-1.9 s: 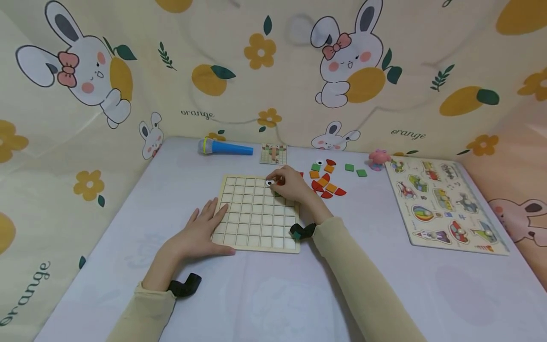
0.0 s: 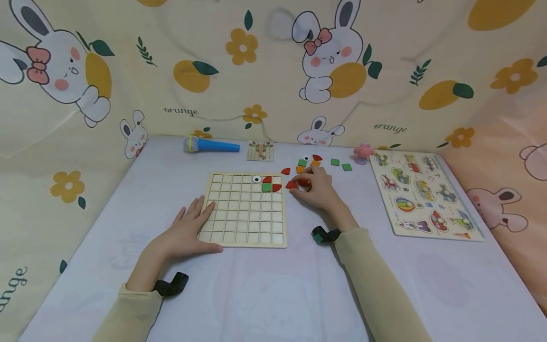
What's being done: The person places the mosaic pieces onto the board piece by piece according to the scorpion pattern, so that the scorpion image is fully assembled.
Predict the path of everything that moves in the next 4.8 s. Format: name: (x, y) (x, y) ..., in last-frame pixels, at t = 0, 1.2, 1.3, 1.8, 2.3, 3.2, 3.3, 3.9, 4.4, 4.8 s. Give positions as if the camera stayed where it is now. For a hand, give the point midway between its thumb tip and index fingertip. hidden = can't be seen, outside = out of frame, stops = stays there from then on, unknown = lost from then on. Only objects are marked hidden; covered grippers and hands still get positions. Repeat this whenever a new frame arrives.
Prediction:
red triangle tile: (293, 185) (279, 183) (285, 182) (289, 182) (272, 193) (266, 199) (266, 199) (276, 187) hidden hidden
right hand: (296, 185) (284, 183) (289, 183) (292, 183) (276, 195) (270, 201) (270, 201) (279, 188) (302, 177) (302, 179)

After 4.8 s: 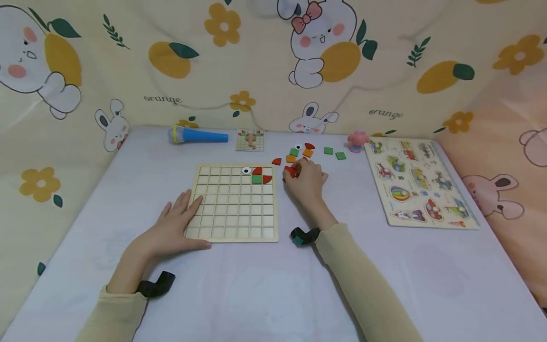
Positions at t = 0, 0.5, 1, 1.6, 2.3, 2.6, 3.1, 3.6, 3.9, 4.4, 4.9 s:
red quarter-circle tile: (291, 170) (291, 170) (290, 170) (290, 169) (291, 169) (290, 163) (280, 168) (259, 175) (259, 179) (259, 174) (246, 176)
right hand: (294, 170) (293, 169) (294, 169) (294, 168) (296, 168) (292, 166) (281, 172) (265, 178) (263, 182) (264, 175) (251, 179)

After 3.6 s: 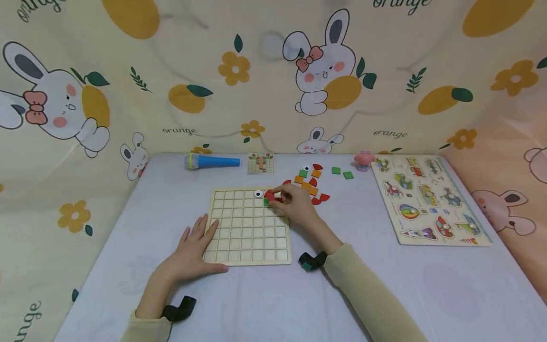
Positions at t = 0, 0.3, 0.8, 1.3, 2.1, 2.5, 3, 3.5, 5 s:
red quarter-circle tile: (270, 196) (270, 199) (269, 195) (258, 197) (256, 200) stops
right hand: (276, 198) (273, 202) (275, 195) (262, 199) (263, 198) (263, 198) (261, 200) (265, 202) (292, 180)

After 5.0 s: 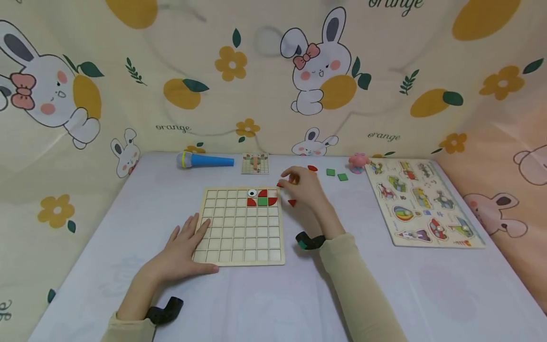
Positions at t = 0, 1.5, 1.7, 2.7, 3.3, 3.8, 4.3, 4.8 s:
red quarter-circle tile: (306, 181) (306, 181) (306, 181) (305, 179) (267, 178) (242, 190) (255, 179) (244, 192)
right hand: (287, 180) (314, 190) (315, 188) (307, 180) (270, 180) (246, 192) (261, 177) (248, 191)

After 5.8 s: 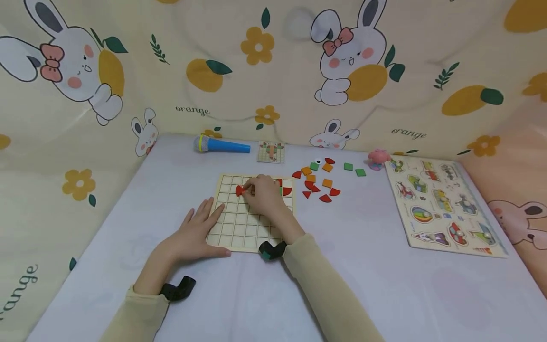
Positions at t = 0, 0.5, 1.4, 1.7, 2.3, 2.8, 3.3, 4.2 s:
right hand: (248, 190) (247, 187) (251, 189) (251, 189) (283, 167) (339, 166) (330, 166) (321, 161)

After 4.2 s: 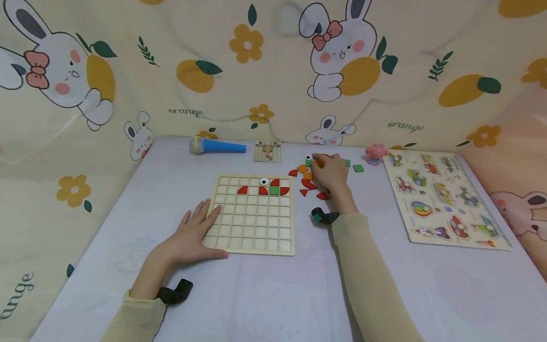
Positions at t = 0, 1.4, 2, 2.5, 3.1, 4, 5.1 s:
white eye tile: (309, 158) (306, 158) (305, 156) (305, 157) (298, 157) (249, 176) (243, 181)
right hand: (318, 158) (316, 156) (312, 154) (310, 157) (299, 158) (253, 176) (248, 180)

